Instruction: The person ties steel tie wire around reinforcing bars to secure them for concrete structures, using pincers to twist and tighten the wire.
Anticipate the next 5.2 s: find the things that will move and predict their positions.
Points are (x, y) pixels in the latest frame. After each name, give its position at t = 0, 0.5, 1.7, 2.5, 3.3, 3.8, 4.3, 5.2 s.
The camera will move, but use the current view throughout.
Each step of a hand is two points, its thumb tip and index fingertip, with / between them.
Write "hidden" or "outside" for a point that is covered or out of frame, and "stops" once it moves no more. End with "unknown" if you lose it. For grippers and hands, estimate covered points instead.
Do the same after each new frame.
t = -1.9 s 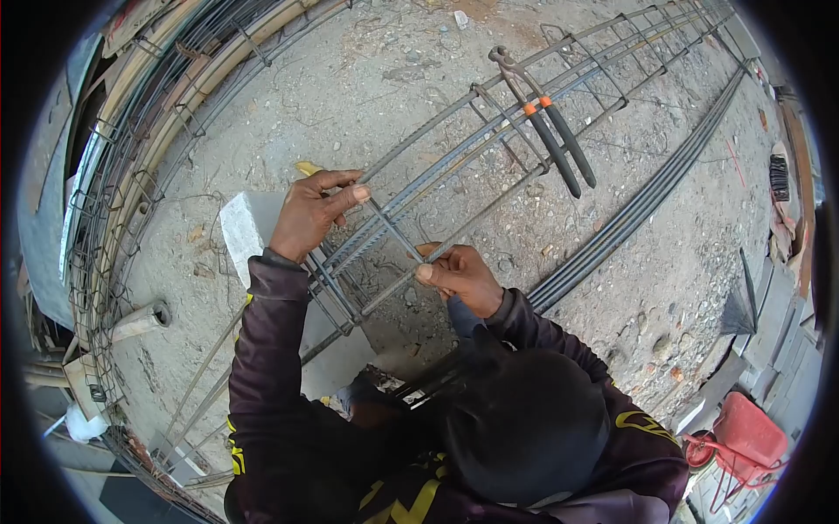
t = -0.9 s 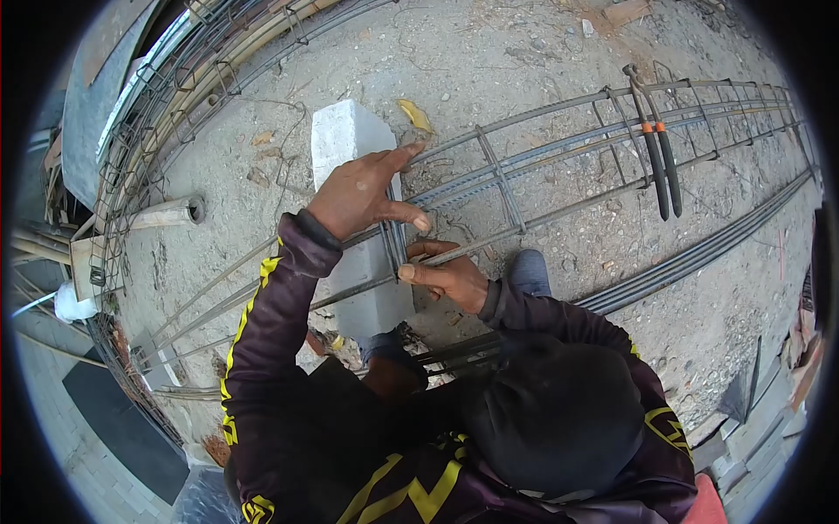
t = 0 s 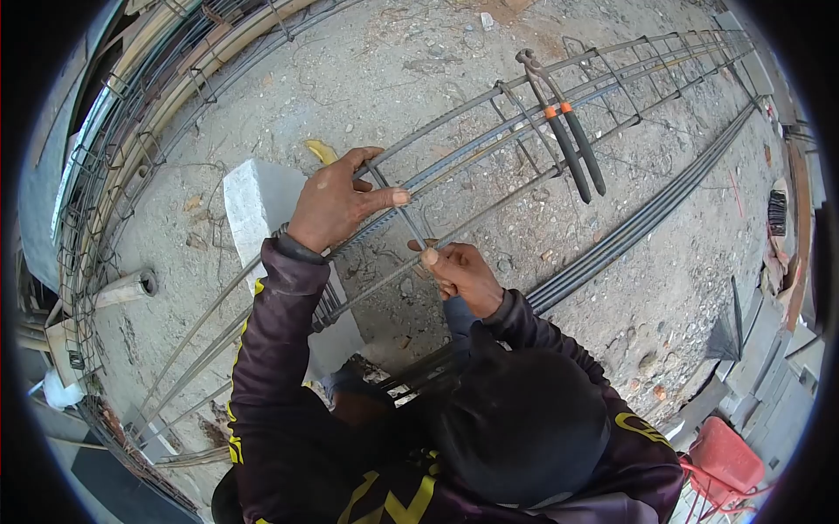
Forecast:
thin steel tie wire: hidden hidden hidden (391, 240) (443, 266) (453, 279) (423, 270) (429, 252)
left hand: (412, 202)/(373, 158) (407, 202)/(368, 160) (412, 182)/(395, 159) (367, 224)/(371, 220) (427, 232)/(421, 235) (450, 266)/(445, 259) (415, 261)/(399, 244) (437, 255)/(405, 253)
right hand: (427, 253)/(431, 275) (424, 254)/(431, 279) (361, 255)/(355, 250) (422, 238)/(408, 198) (468, 260)/(436, 272) (464, 295)/(448, 304) (445, 277)/(433, 276) (436, 264)/(433, 267)

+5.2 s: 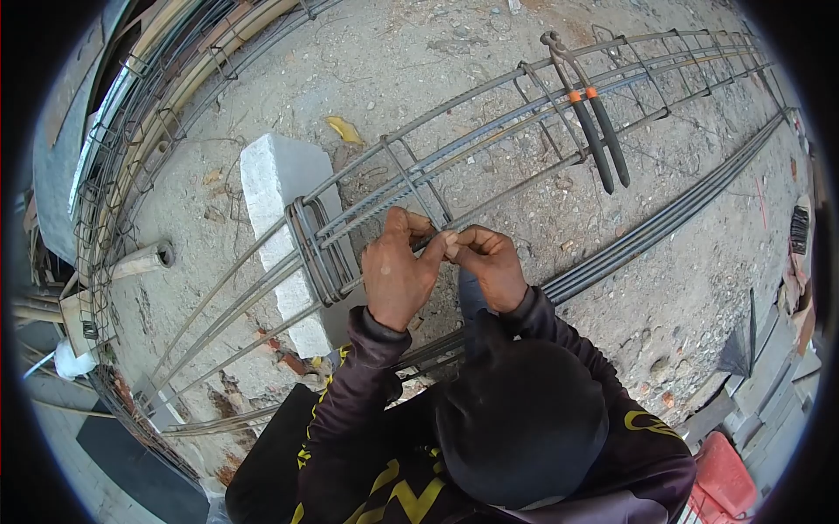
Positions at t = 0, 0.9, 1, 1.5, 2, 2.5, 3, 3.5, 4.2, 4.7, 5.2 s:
left hand: (451, 235)/(418, 232) (439, 260)/(434, 250) (440, 251)/(434, 242) (444, 240)/(434, 242) (452, 220)/(435, 228) (490, 226)/(473, 232) (484, 222)/(467, 231) (444, 242)/(436, 244) (438, 248)/(437, 242) (425, 254)/(426, 244) (440, 245)/(428, 240)
right hand: (450, 245)/(447, 248) (464, 266)/(446, 250) (458, 255)/(444, 254) (466, 237)/(457, 220) (433, 207)/(441, 206) (468, 247)/(468, 219) (478, 255)/(486, 247) (468, 245)/(453, 233) (479, 260)/(464, 254) (452, 269)/(446, 257) (464, 223)/(475, 224)

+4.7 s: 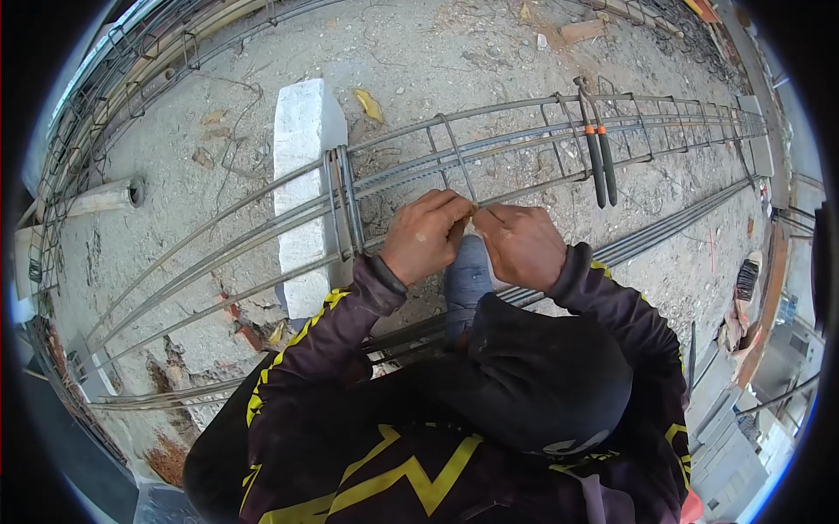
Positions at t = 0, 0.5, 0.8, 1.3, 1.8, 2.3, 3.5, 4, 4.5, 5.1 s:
pincers with black and orange handles: (596, 138) (596, 138) (596, 138) (596, 138) (594, 130) (627, 162) (545, 239) (545, 249) (544, 245) (523, 171)
left hand: (460, 222)/(465, 213) (474, 217)/(465, 211) (467, 214)/(465, 211) (486, 189)/(460, 216) (475, 184)/(461, 207) (473, 176)/(466, 193) stops
right hand: (487, 237)/(485, 225) (494, 204)/(503, 206) (490, 239)/(491, 236) (491, 242)/(488, 241) (594, 169)/(618, 145) (650, 216)/(631, 177) (573, 273)/(562, 223) (566, 284)/(573, 266) (577, 281)/(565, 244) (547, 143)/(533, 120)

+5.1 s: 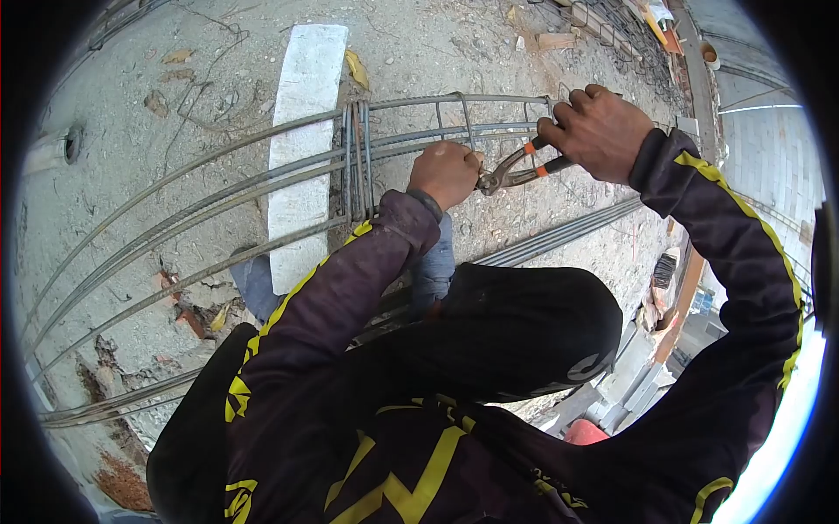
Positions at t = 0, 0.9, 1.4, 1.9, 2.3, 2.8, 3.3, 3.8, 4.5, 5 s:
pincers with black and orange handles: (534, 160) (535, 225) (493, 242) (509, 248) (520, 242) (508, 248) (506, 244) (488, 247) (522, 241) (524, 244)
thin steel tie wire: (480, 181) (473, 188) (471, 195) (471, 189) (481, 190) (469, 193) (457, 189) (451, 189) (466, 193) (476, 196)
left hand: (478, 159)/(470, 171) (477, 156)/(465, 167) (474, 155)/(466, 171) (480, 157)/(467, 171) (479, 155)/(466, 167) (477, 156)/(462, 169) (476, 158)/(462, 171) (474, 159)/(462, 172) (484, 203)/(508, 169) (536, 241)/(530, 239)
right hand: (569, 143)/(562, 123) (553, 251)/(555, 221) (489, 263)/(504, 241) (516, 269)/(501, 279) (526, 266)/(511, 259) (513, 270)/(500, 254) (505, 270)/(501, 270) (479, 275)/(488, 270) (524, 271)/(530, 259) (540, 289)/(537, 288)

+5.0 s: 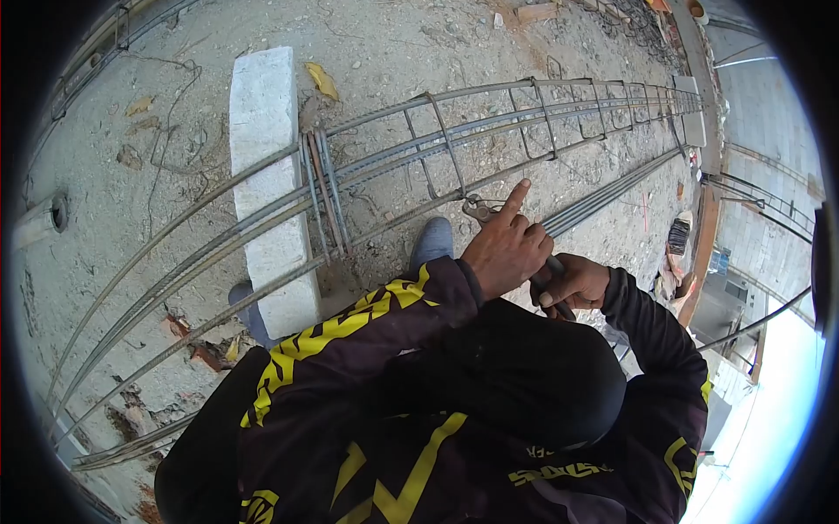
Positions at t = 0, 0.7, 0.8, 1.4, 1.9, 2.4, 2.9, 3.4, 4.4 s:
pincers with black and orange handles: (522, 252) (505, 243) (509, 247) (521, 271) (499, 254) (514, 249) (509, 247) (559, 95) (560, 97)
thin steel tie wire: (471, 198) (471, 198) (471, 198) (471, 198) (472, 196) (458, 212) (426, 117) (408, 149) (458, 153)
left hand: (534, 247)/(528, 244) (539, 279)/(552, 264) (536, 276)/(544, 263) (542, 274)/(564, 242) (510, 210)/(508, 192) (538, 231)/(532, 222) (517, 89)/(527, 96) (469, 128)/(465, 112) (443, 90)/(408, 88)
right hand: (541, 300)/(540, 297) (517, 300)/(516, 289) (528, 320)/(527, 308) (529, 307)/(523, 299) (529, 301)/(520, 269) (553, 274)/(552, 237) (548, 263)/(533, 261) (572, 132)/(582, 109) (556, 140)/(549, 132)

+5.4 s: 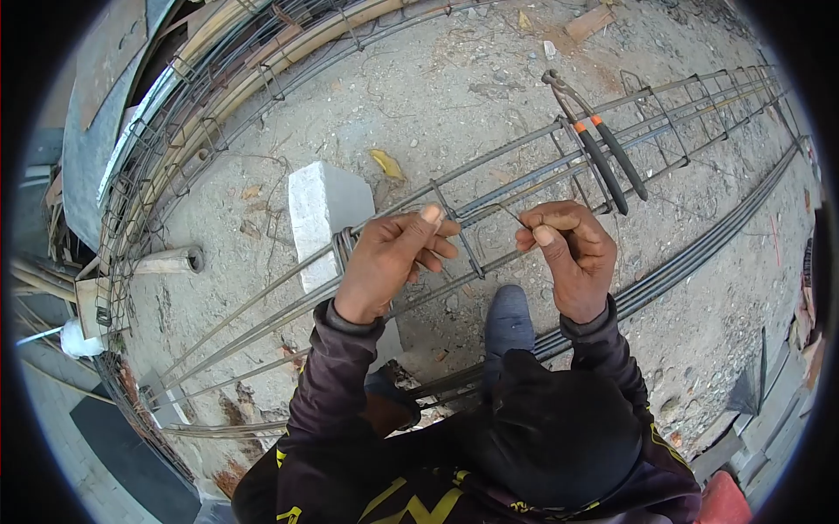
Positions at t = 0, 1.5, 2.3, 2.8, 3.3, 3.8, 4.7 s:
thin steel tie wire: (496, 206) (436, 193) (440, 197) (438, 186) (430, 161) (444, 177) (448, 178)
left hand: (435, 209)/(449, 233) (423, 172)/(420, 199) (432, 173)/(428, 184) (437, 174)/(430, 184) (429, 177)/(427, 180) stops
right hand: (540, 230)/(532, 222) (468, 220)/(452, 208) (469, 210)/(455, 196) (472, 197)/(454, 194) (446, 146)/(433, 146) (463, 179)/(454, 184) (459, 194)/(453, 183)

